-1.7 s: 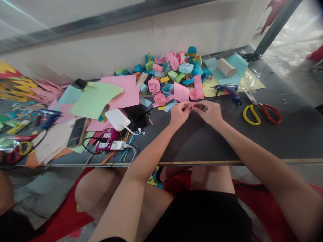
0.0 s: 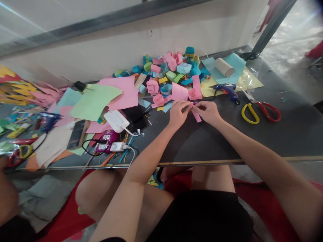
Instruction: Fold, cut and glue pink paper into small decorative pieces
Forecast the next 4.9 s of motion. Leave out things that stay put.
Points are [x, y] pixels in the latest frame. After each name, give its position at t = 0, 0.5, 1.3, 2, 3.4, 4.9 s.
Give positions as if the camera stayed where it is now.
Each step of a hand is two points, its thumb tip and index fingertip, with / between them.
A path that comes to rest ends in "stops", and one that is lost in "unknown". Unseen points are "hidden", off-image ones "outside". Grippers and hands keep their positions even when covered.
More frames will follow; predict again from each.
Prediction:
small pink paper strip: [195, 113] [196, 112] [197, 110] [195, 110] [192, 105] [193, 105]
left hand: [193, 106]/[193, 104] [191, 107]/[195, 105] [193, 109]/[199, 102] [193, 104]/[192, 104] stops
right hand: [191, 107]/[192, 110] [191, 105]/[192, 109] [195, 100]/[195, 104] [192, 104]/[192, 105] stops

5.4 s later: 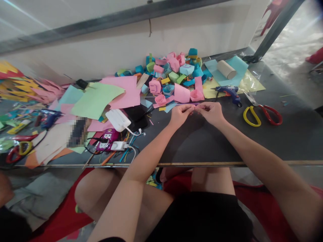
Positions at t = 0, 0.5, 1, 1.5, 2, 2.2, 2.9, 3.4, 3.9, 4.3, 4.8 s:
small pink paper strip: [195, 107] [195, 107] [196, 113] [194, 117] [193, 117] [193, 115] [192, 113] stops
left hand: [195, 107]/[195, 107] [194, 108]/[193, 107] [194, 110]/[194, 110] [196, 115]/[196, 113] [197, 114]/[196, 114] [196, 113]/[195, 112] [196, 112]/[194, 110] [196, 111]/[196, 110] [197, 110]/[196, 109] stops
right hand: [193, 107]/[194, 109] [193, 108]/[193, 109] [196, 112]/[196, 113] [194, 117]/[195, 112] [193, 117]/[194, 112] [193, 114]/[194, 111] stops

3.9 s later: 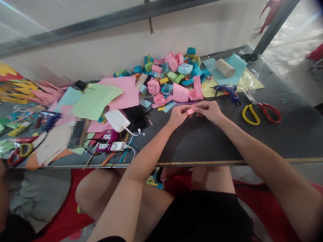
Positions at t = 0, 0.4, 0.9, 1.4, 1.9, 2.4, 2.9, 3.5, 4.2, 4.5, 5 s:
left hand: [195, 110]/[195, 108] [195, 108]/[193, 111] [196, 107]/[194, 108] [196, 108]/[195, 107] [195, 108]/[196, 107] [192, 104]/[195, 108] [194, 106]/[194, 105] [193, 116]/[197, 106] [195, 116]/[192, 109] [195, 115]/[192, 106] [195, 109]/[193, 107]
right hand: [192, 109]/[192, 108] [192, 110]/[192, 109] [192, 111]/[194, 109] [193, 109]/[195, 107] [192, 108]/[194, 107] [191, 108]/[193, 107] [193, 106]/[192, 105] [193, 113]/[195, 114] [190, 113]/[192, 113] [190, 111]/[193, 112] [190, 109]/[193, 110]

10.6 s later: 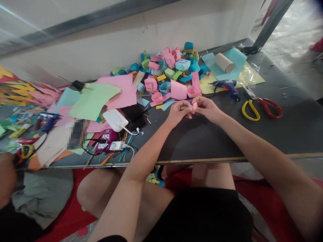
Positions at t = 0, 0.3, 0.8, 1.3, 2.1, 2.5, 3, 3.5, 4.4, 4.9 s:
left hand: [193, 107]/[189, 108] [194, 112]/[187, 110] [194, 113]/[188, 111] [193, 106]/[192, 106] [191, 103]/[192, 100] [192, 105]/[193, 102] [191, 103]/[194, 102] [192, 104]/[195, 103] [193, 104]/[196, 102] [192, 104]/[195, 106]
right hand: [192, 109]/[192, 106] [191, 113]/[189, 112] [191, 114]/[191, 114] [192, 108]/[193, 107] [192, 105]/[192, 105] [190, 104]/[192, 105] [190, 102]/[194, 104] stops

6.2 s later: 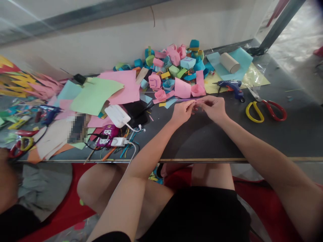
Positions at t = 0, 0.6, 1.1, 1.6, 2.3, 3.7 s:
left hand: [197, 102]/[198, 102] [198, 103]/[199, 102] [200, 108]/[199, 98] [196, 103]/[196, 100] [196, 105]/[198, 109] [195, 101]/[198, 103]

